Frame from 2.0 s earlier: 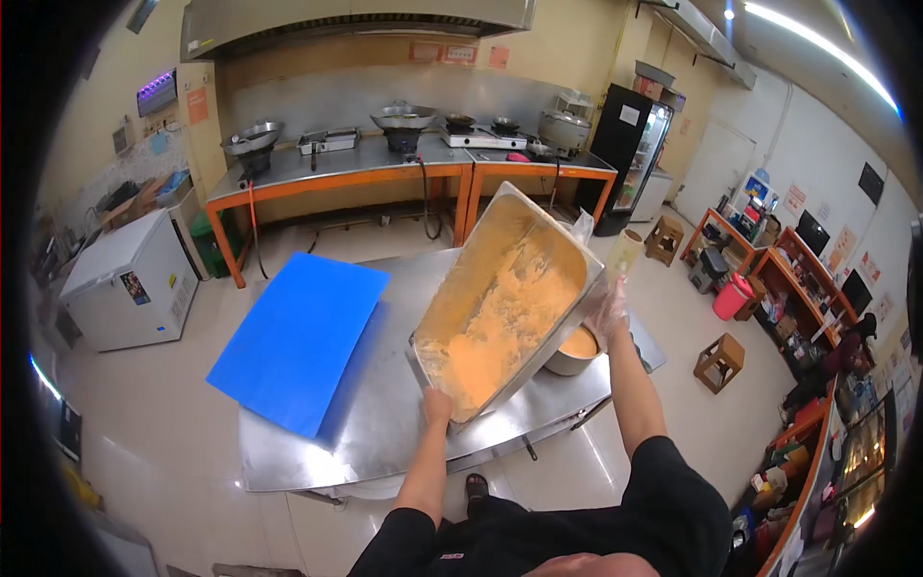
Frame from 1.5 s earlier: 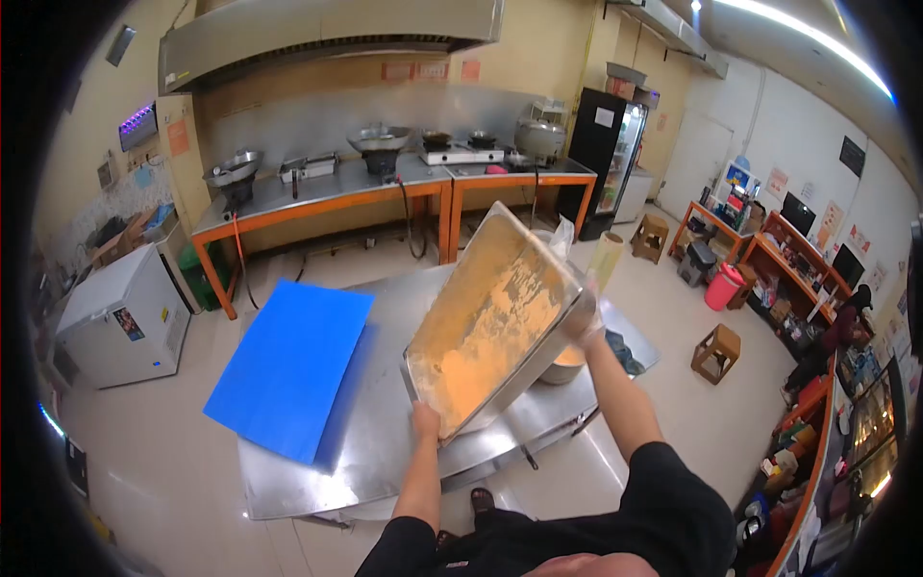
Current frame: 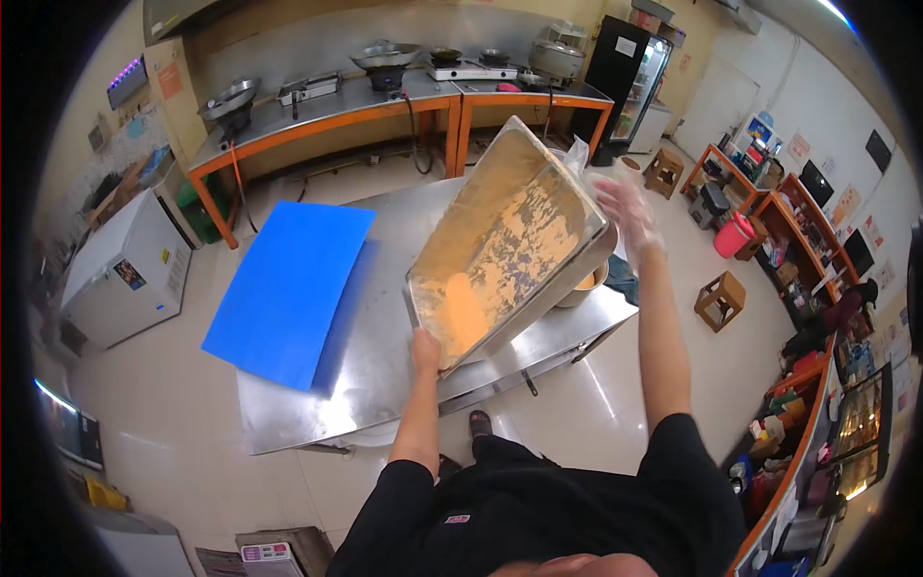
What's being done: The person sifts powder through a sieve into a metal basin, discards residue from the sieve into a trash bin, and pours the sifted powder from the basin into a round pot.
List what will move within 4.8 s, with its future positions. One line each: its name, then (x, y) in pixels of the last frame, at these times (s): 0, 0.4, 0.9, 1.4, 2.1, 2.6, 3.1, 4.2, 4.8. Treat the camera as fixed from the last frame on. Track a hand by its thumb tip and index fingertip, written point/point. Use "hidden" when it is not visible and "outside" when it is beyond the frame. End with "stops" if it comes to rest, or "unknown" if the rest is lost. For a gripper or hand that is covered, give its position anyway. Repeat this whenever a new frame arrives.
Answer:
rectangular metal basin: (505, 248) (521, 245) (612, 133) (632, 143) (642, 155) (649, 162) (634, 164) (642, 167) (655, 164)
left hand: (425, 329)/(423, 333) (432, 326)/(430, 329) (510, 231)/(505, 233) (574, 129)/(557, 104) (596, 133)/(592, 133) (616, 157)/(618, 148) (606, 165)/(608, 157) (614, 179)/(617, 176) (618, 183)/(620, 182)
right hand: (621, 183)/(600, 177) (594, 171)/(589, 171) (658, 77)/(655, 77) (680, 115)/(684, 113) (640, 203)/(638, 189) (544, 229)/(538, 214) (555, 233)/(551, 221) (568, 243)/(565, 230) (574, 228)/(571, 218)

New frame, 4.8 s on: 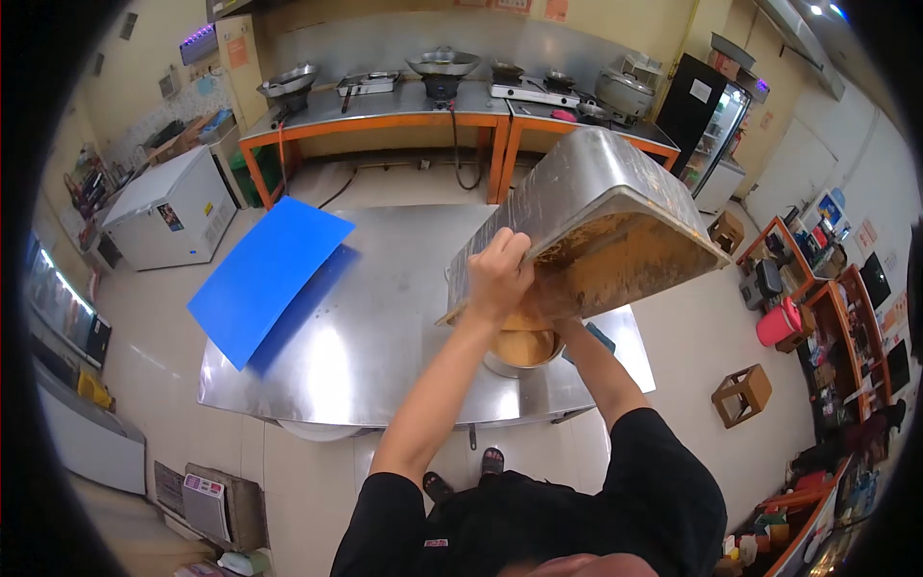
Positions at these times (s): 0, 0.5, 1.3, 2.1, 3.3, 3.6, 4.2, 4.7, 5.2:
rectangular metal basin: (591, 231) (594, 241) (589, 249) (605, 251) (604, 254) (613, 255) (618, 261) (620, 261) (610, 260)
left hand: (523, 252)/(519, 252) (537, 271)/(533, 270) (537, 276)/(534, 276) (541, 280)/(540, 279) (551, 296)/(547, 294) (559, 296)/(551, 294) (563, 296)/(549, 296) (566, 293)/(558, 295) (559, 298)/(556, 296)
right hand: (526, 290)/(530, 277) (515, 288)/(521, 276) (498, 320)/(504, 306) (489, 307)/(494, 295) (518, 308)/(522, 297) (483, 311)/(490, 300) (480, 303)/(488, 293) (485, 308)/(492, 298) (520, 305)/(524, 295)

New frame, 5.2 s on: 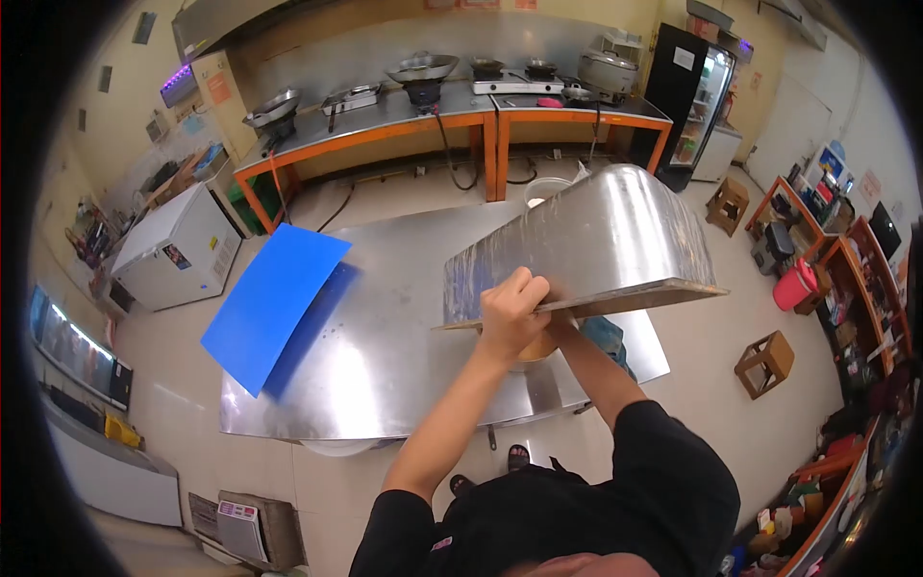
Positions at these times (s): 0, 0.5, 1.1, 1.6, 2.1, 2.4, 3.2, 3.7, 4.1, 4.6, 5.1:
rectangular metal basin: (588, 252) (603, 258) (609, 265) (613, 263) (620, 264) (617, 264) (613, 260) (564, 206) (535, 209) (376, 217) (366, 334)
left hand: (541, 298)/(535, 297) (558, 292)/(540, 303) (552, 296)/(545, 305) (562, 298)/(553, 306) (575, 291)/(560, 306) (562, 300)/(553, 310) (556, 243)/(551, 239) (490, 197)/(472, 226) (441, 197)/(434, 216) (292, 256)/(284, 243) (288, 318)/(286, 313)
right hand: (518, 304)/(521, 293) (474, 303)/(482, 293) (471, 294)/(479, 286) (525, 295)/(531, 290) (451, 301)/(456, 289) (499, 293)/(505, 285) (477, 294)/(484, 278) (519, 305)/(516, 288) (536, 323)/(537, 319) (535, 282)/(528, 283) (480, 376)/(476, 376)

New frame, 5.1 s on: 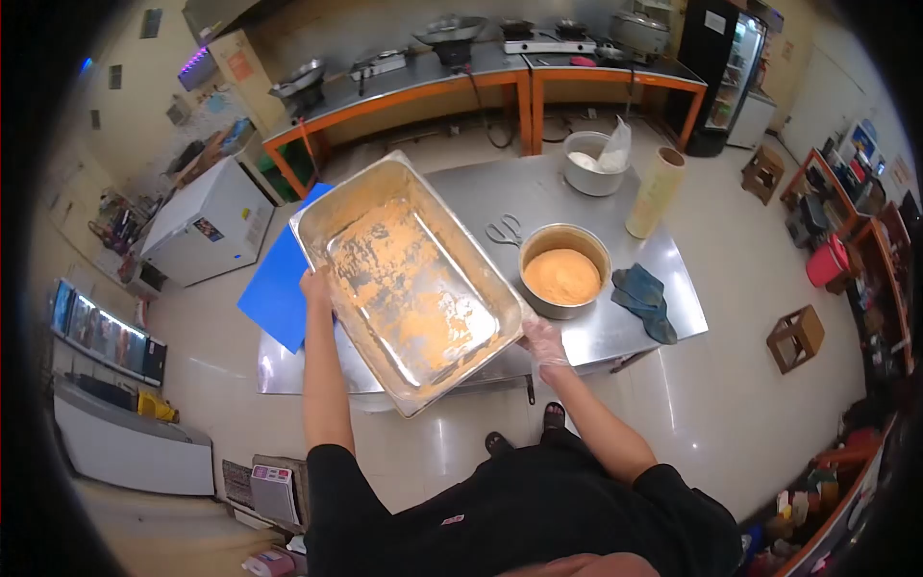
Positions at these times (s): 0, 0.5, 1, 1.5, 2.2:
rectangular metal basin: (408, 281) (417, 303) stops
left hand: (329, 268)/(326, 264) (349, 279)/(346, 285) (449, 264)/(447, 258) (494, 267)/(493, 260) (602, 252)/(597, 250)
right hand: (524, 320)/(519, 321) (527, 334)/(527, 339) (597, 246)/(605, 251) (602, 260)/(611, 268) (580, 218)/(583, 205)

